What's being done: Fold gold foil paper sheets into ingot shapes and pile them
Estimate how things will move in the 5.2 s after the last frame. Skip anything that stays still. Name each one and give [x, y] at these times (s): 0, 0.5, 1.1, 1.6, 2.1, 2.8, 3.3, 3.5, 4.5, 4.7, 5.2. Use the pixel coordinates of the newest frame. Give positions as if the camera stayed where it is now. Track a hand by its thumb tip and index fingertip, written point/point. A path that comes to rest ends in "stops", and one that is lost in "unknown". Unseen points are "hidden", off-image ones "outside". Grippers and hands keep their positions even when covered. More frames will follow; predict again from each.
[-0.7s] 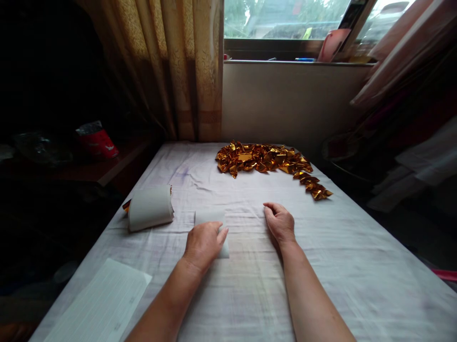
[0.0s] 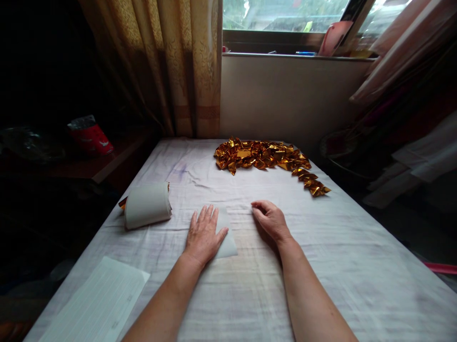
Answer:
gold foil paper sheet with white back: [220, 233] [217, 227] [219, 228] [219, 229] [216, 225] [217, 225] [220, 231] [222, 232] [226, 230] [226, 229] [227, 224]
left hand: [223, 228]/[217, 211] [218, 221]/[209, 207] [218, 221]/[209, 206] [219, 221]/[216, 213] [210, 221]/[206, 212] [215, 220]/[214, 213] [216, 214]/[217, 222] [218, 227]/[215, 223] [218, 224]/[221, 226] [219, 224]/[222, 225] [218, 216]/[213, 218]
right hand: [255, 209]/[250, 206] [239, 238]/[230, 219] [238, 238]/[227, 219] [234, 237]/[230, 239] [235, 223]/[230, 225] [231, 221]/[227, 221] [233, 217]/[231, 219] [234, 218]/[232, 218] [235, 217]/[233, 217] [236, 216]/[236, 220] [239, 215]/[240, 215]

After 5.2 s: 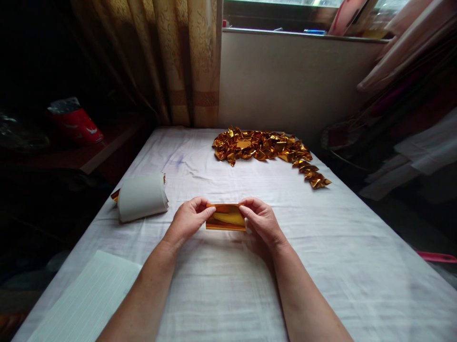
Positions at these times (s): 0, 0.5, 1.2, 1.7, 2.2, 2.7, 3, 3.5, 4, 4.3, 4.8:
left hand: [217, 209]/[212, 211] [216, 210]/[211, 209] [209, 214]/[209, 209] [210, 215]/[214, 216] [217, 221]/[214, 216] [217, 220]/[213, 216] [219, 224]/[214, 217] [218, 230]/[214, 217] [214, 233]/[214, 217] [228, 232]/[215, 216] [202, 235]/[214, 216]
right hand: [239, 207]/[240, 207] [237, 211]/[239, 213] [235, 212]/[232, 214] [235, 213]/[234, 211] [234, 212]/[232, 215] [227, 217]/[232, 215] [225, 223]/[232, 217] [224, 229]/[230, 215] [236, 232]/[231, 218] stops

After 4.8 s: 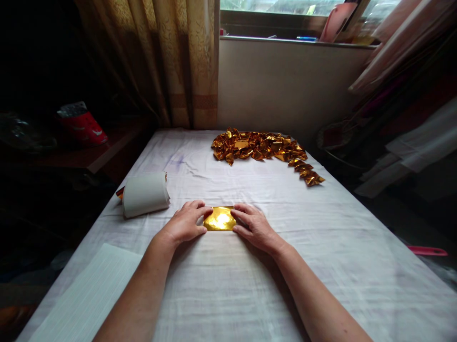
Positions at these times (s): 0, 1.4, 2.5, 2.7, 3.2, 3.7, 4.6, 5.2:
left hand: [202, 229]/[213, 212] [209, 226]/[210, 215] [220, 256]/[214, 228] [218, 256]/[211, 229] [215, 256]/[209, 229] [206, 243]/[205, 231] [215, 232]/[215, 226] [210, 222]/[209, 224]
right hand: [234, 226]/[229, 213] [236, 223]/[244, 205] [230, 247]/[234, 223] [230, 245]/[235, 220] [224, 248]/[224, 228] [227, 235]/[227, 232] [226, 225]/[224, 223] [231, 217]/[230, 220]

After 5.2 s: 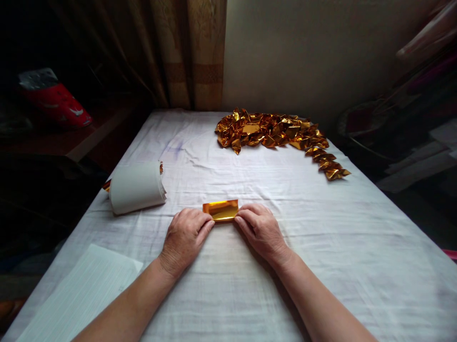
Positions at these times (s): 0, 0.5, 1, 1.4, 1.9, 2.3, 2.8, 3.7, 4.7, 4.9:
left hand: [212, 222]/[211, 223] [209, 218]/[208, 220] [209, 218]/[206, 222] [207, 217]/[206, 220] [233, 244]/[237, 223] [236, 250]/[235, 221] [228, 248]/[228, 222] [214, 250]/[211, 224] [218, 242]/[220, 224] [230, 240]/[234, 223]
right hand: [237, 217]/[236, 219] [236, 213]/[240, 219] [236, 213]/[240, 219] [236, 212]/[240, 218] [236, 212]/[240, 218] [236, 212]/[240, 218] [237, 212]/[239, 215] [217, 244]/[212, 220] [233, 238]/[234, 214] [233, 238]/[233, 215]

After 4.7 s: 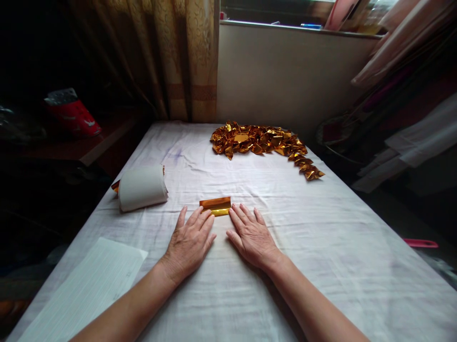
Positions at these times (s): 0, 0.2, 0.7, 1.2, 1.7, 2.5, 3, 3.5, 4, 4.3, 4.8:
gold foil paper sheet with white back: [216, 206] [215, 206] [213, 208] [215, 209] [214, 210] [218, 201] [208, 199] [217, 202] [218, 205] [221, 218] [221, 215]
left hand: [215, 232]/[216, 218] [225, 231]/[228, 217] [207, 237]/[211, 221] [208, 223]/[207, 222] [207, 218]/[206, 221] [215, 225]/[219, 208] [218, 223]/[218, 217] [204, 214]/[207, 217] [203, 217]/[213, 212] [206, 229]/[216, 226] [207, 225]/[206, 228]
right hand: [228, 230]/[228, 210] [227, 230]/[227, 211] [227, 231]/[228, 211] [234, 222]/[234, 202] [233, 214]/[228, 207] [236, 203]/[236, 207] [221, 216]/[214, 214] [229, 207]/[232, 184] [238, 206]/[230, 206] [237, 224]/[229, 224] [237, 221]/[236, 226]

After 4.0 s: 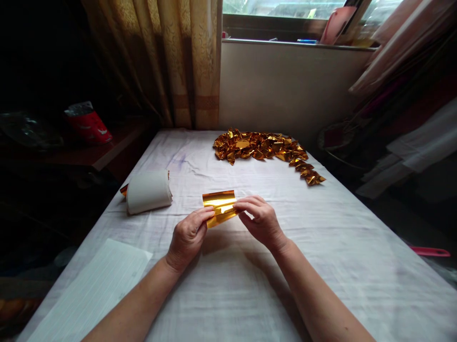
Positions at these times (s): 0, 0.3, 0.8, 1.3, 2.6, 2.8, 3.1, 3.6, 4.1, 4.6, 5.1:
gold foil paper sheet with white back: [220, 208] [223, 221] stops
left hand: [205, 219]/[215, 215] [209, 232]/[218, 229] [210, 228]/[208, 231] [212, 226]/[207, 232] [216, 256]/[218, 228] [215, 255]/[217, 228] [214, 254]/[216, 227] [214, 236]/[216, 230] [216, 230]/[212, 215] [216, 228]/[213, 220] [216, 231]/[213, 223]
right hand: [239, 209]/[232, 209] [238, 227]/[230, 227] [239, 225]/[238, 229] [238, 223]/[240, 229] [240, 222]/[239, 221] [242, 223]/[237, 214] [218, 249]/[215, 226] [241, 235]/[238, 219] [236, 228]/[237, 213] [236, 225]/[236, 214] [237, 231]/[236, 218]

